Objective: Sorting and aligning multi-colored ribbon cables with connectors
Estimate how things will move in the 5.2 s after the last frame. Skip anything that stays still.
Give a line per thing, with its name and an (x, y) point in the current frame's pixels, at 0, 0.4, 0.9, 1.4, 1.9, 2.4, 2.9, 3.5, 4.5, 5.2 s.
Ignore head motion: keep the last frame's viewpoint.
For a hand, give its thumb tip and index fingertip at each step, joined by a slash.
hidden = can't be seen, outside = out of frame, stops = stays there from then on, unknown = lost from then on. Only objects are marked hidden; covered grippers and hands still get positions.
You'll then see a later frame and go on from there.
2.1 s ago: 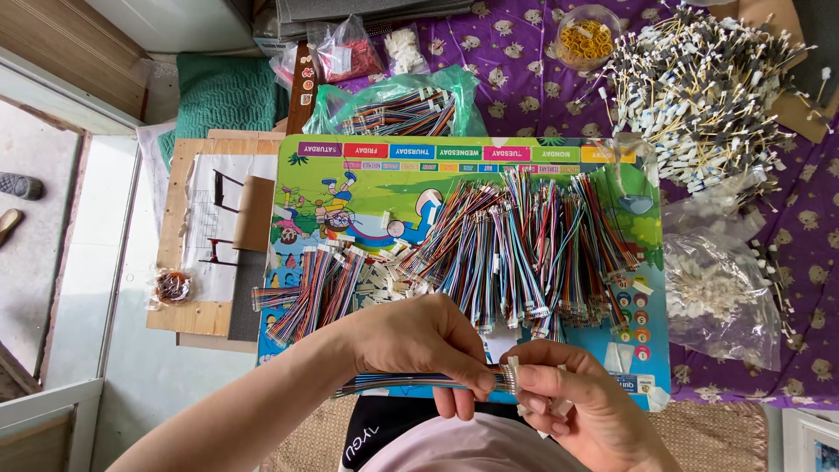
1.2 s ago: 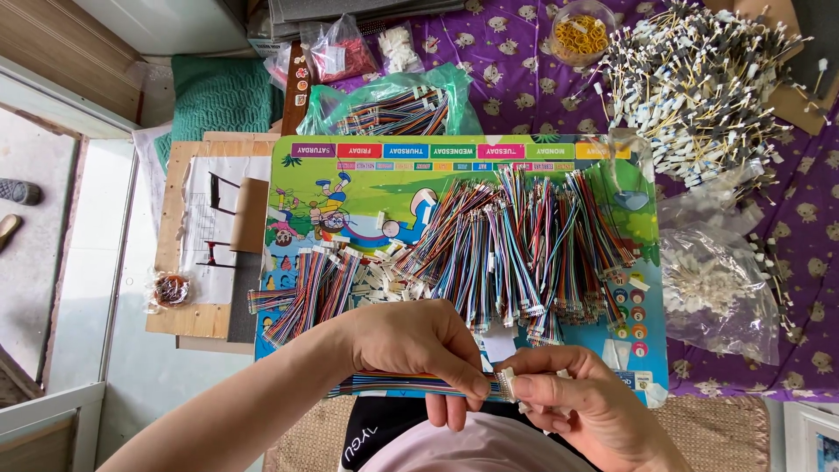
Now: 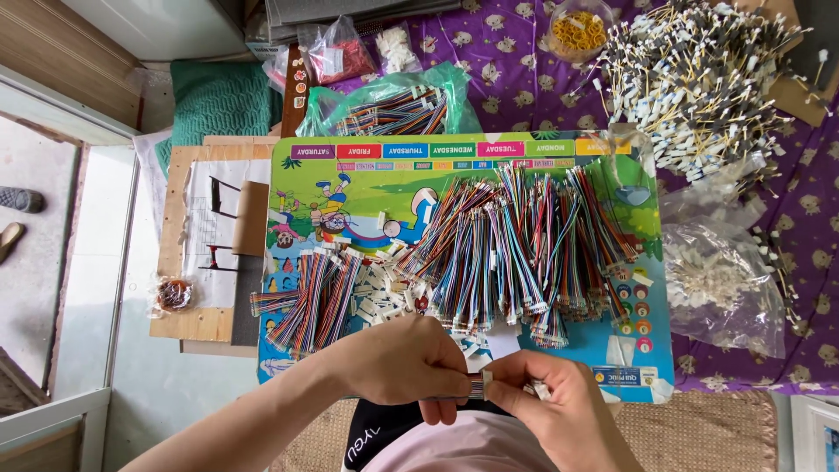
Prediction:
multi-colored ribbon cable: (459, 391) (461, 356) (456, 357) (334, 316) (316, 327) stops
multi-colored ribbon cable: hidden hidden hidden hidden (487, 294) (496, 299) (464, 335) (460, 402) (455, 397) (443, 398)
white plastic connector: (486, 384) (497, 355) (478, 359) (411, 320) (346, 283) stops
handful of white connectors: (539, 389) (548, 367) (528, 370) (531, 389) (534, 411) (552, 370) (543, 413) hidden hidden hidden
left hand: (471, 389)/(456, 416) (478, 368)/(458, 389) (463, 373)/(446, 393) (352, 285)/(343, 259) (509, 325)/(539, 315) (509, 345)/(517, 349) (449, 257)/(469, 257) (509, 367)/(503, 383) (501, 358)/(504, 376) (489, 354)/(495, 372)
right hand: (485, 386)/(482, 383) (498, 362)/(495, 350) (475, 361)/(471, 358) (622, 256)/(625, 261) (525, 348)/(518, 348) (502, 360)/(508, 393) (486, 411)/(523, 447) (513, 320)/(495, 337) (509, 323)/(492, 337) (516, 317)/(488, 355)

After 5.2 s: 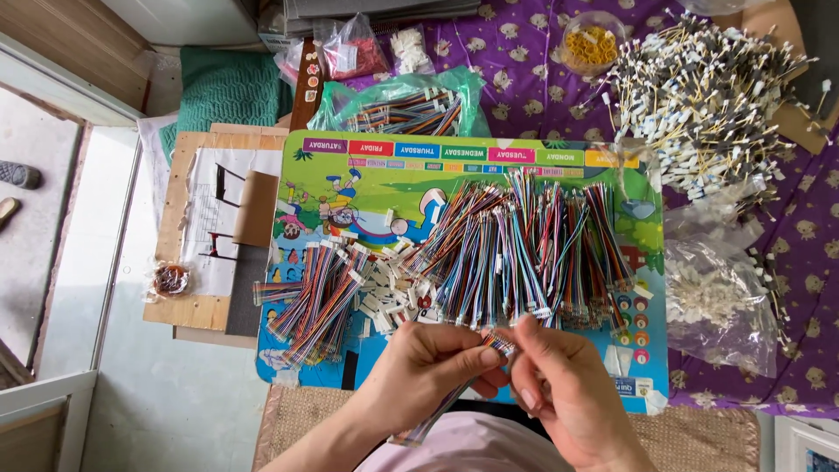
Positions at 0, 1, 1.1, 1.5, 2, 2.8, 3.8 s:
multi-colored ribbon cable: (448, 397) (440, 404) (439, 407) (486, 378) (422, 396) (409, 387) (416, 389)
white plastic connector: hidden (498, 340) (493, 343) (499, 372) (505, 375) (494, 375) (496, 377)
handful of white connectors: hidden hidden hidden (544, 377) (559, 406) (548, 377) (547, 382)
left hand: (497, 356)/(501, 374) (493, 377)/(493, 398) (495, 383)/(504, 396) (490, 393)/(492, 405) (487, 399)/(485, 411) (478, 393)/(467, 406) (479, 398)/(468, 410)
right hand: (524, 322)/(493, 357) (515, 322)/(506, 334) (510, 324)/(500, 335) (506, 385)/(497, 371) (513, 381)/(508, 368) (498, 378)/(489, 372) (494, 382)/(491, 382)

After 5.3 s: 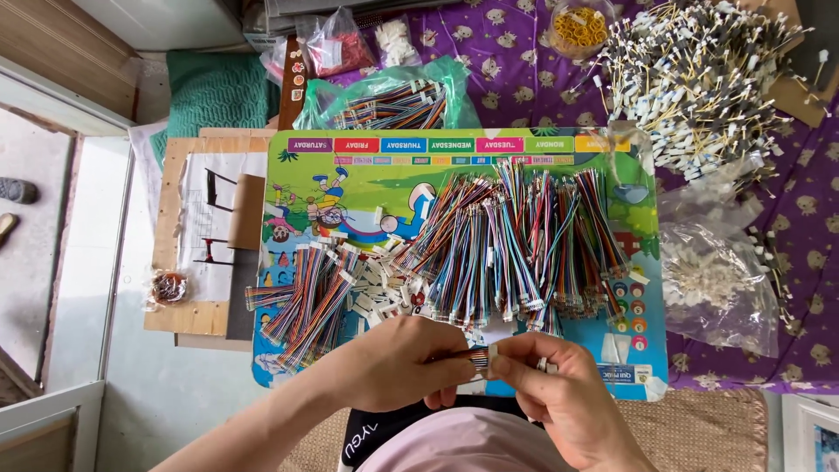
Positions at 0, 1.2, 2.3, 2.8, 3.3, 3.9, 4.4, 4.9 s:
multi-colored ribbon cable: (459, 361) (364, 349) (277, 297) stops
multi-colored ribbon cable: hidden hidden (524, 260) (503, 285) (476, 330) (482, 339) (472, 381) (474, 395)
white plastic connector: (492, 358) hidden (319, 273) stops
handful of white connectors: (545, 366) hidden hidden hidden (554, 393) (556, 390) hidden hidden
left hand: (476, 367)/(450, 391) (447, 358)/(450, 358) (547, 327)/(568, 316) (521, 334)/(523, 339) (474, 253)/(485, 260) (491, 301)/(505, 301) (500, 318)/(514, 323) (506, 372)/(507, 383)
right hand: (494, 364)/(494, 360) (497, 356)/(489, 354) (559, 327)/(539, 311) (511, 349)/(505, 363) (497, 397)/(518, 422) (496, 393)/(515, 417) (544, 347)/(514, 350) (510, 310)/(507, 332)

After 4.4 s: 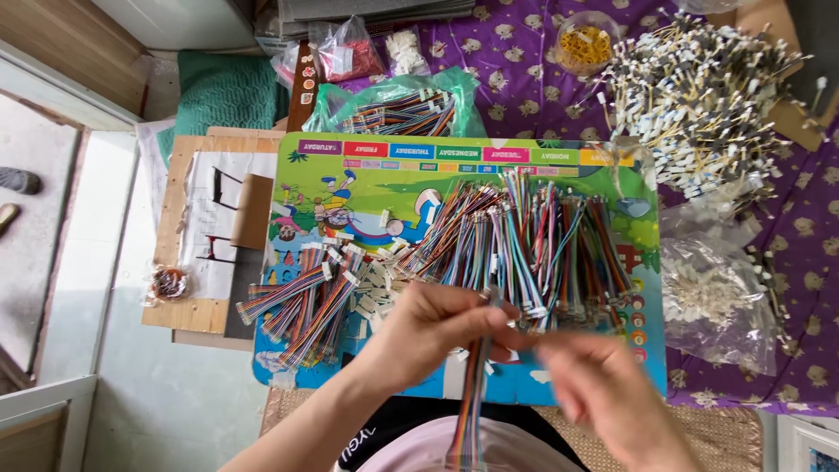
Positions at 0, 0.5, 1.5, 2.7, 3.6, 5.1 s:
multi-colored ribbon cable: (475, 380) (476, 395) (470, 392) (465, 391) (462, 353) (471, 375)
left hand: (504, 318)/(518, 325) (508, 372)/(508, 384) (502, 356)/(508, 367) (507, 357)/(494, 376) (481, 289)/(497, 300) (529, 326)/(512, 351)
right hand: (546, 351)/(515, 353) (513, 313)/(510, 335) (526, 299)/(498, 324) (497, 306)/(476, 310) (483, 374)/(489, 401) (552, 302)/(513, 306)

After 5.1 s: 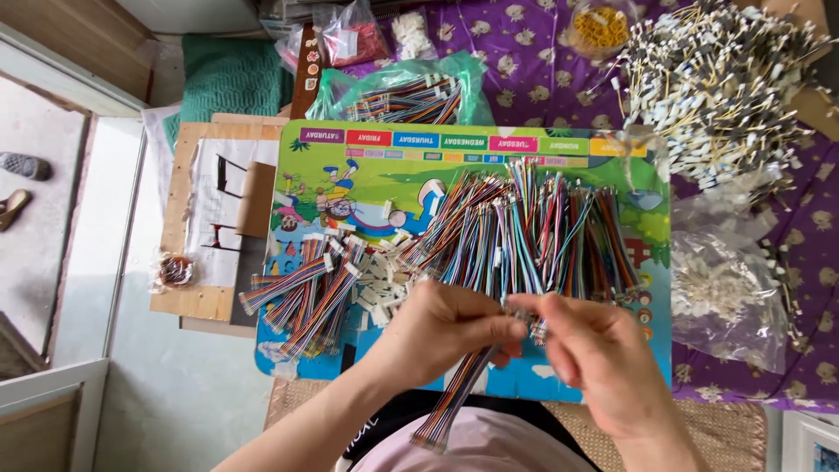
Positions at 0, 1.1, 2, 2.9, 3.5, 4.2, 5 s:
multi-colored ribbon cable: (465, 376) (427, 397) (421, 410) (425, 418) (404, 409) (378, 423) (386, 410)
handful of white connectors: hidden hidden hidden hidden (503, 351) (497, 396) (540, 418)
left hand: (525, 329)/(508, 353) (484, 356)/(477, 372) (472, 367)/(461, 385) (479, 354)/(481, 373) (459, 366)/(473, 365) (456, 375)/(460, 395) (457, 405)/(458, 417)
right hand: (549, 303)/(510, 306) (511, 311)/(473, 329) (484, 326)/(484, 356) (478, 329)/(472, 328) (499, 335)/(480, 309) (470, 361)/(470, 341) (493, 387)/(482, 374)

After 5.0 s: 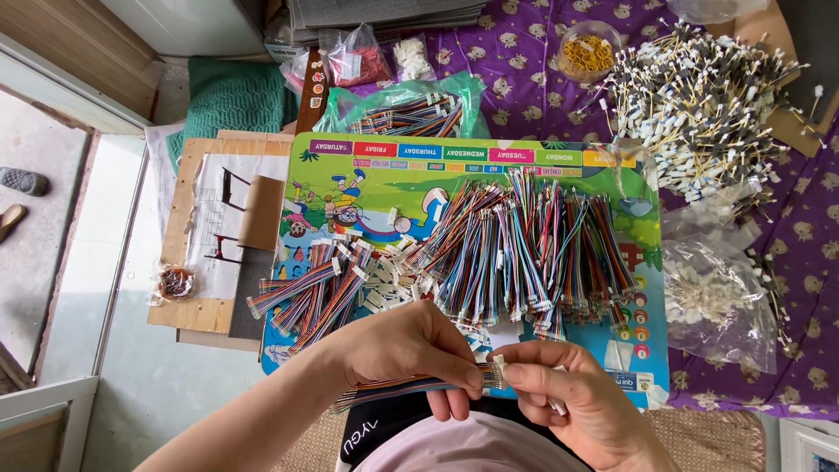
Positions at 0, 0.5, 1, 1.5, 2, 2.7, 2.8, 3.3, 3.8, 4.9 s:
multi-colored ribbon cable: (416, 384) (413, 381) (408, 387) (468, 375) (464, 354) (293, 311) stops
multi-colored ribbon cable: hidden hidden hidden hidden hidden hidden (533, 268) (519, 289) (549, 310) (478, 333)
white plastic connector: (499, 368) (497, 373) (491, 373) (488, 371) (489, 354) (338, 274) (321, 265) stops
handful of white connectors: (556, 403) (557, 408) (535, 369) (532, 373) (542, 370) hidden hidden hidden (581, 438) hidden
left hand: (480, 382)/(480, 396) (478, 381)/(472, 398) (475, 388)/(463, 403) (475, 377)/(458, 401) (468, 362)/(452, 375) (366, 275)/(353, 244) (394, 282)/(388, 250) (532, 342)/(535, 359) (513, 340)/(533, 352) (475, 292)/(492, 302)
right hand: (510, 374)/(498, 364) (505, 378)/(495, 371) (493, 376)/(491, 372) (484, 375)/(480, 377) (490, 362)/(488, 350) (543, 288)/(553, 301) (534, 302)/(552, 296) (545, 349)/(539, 363) (550, 367)/(538, 373) (502, 399)/(524, 428)

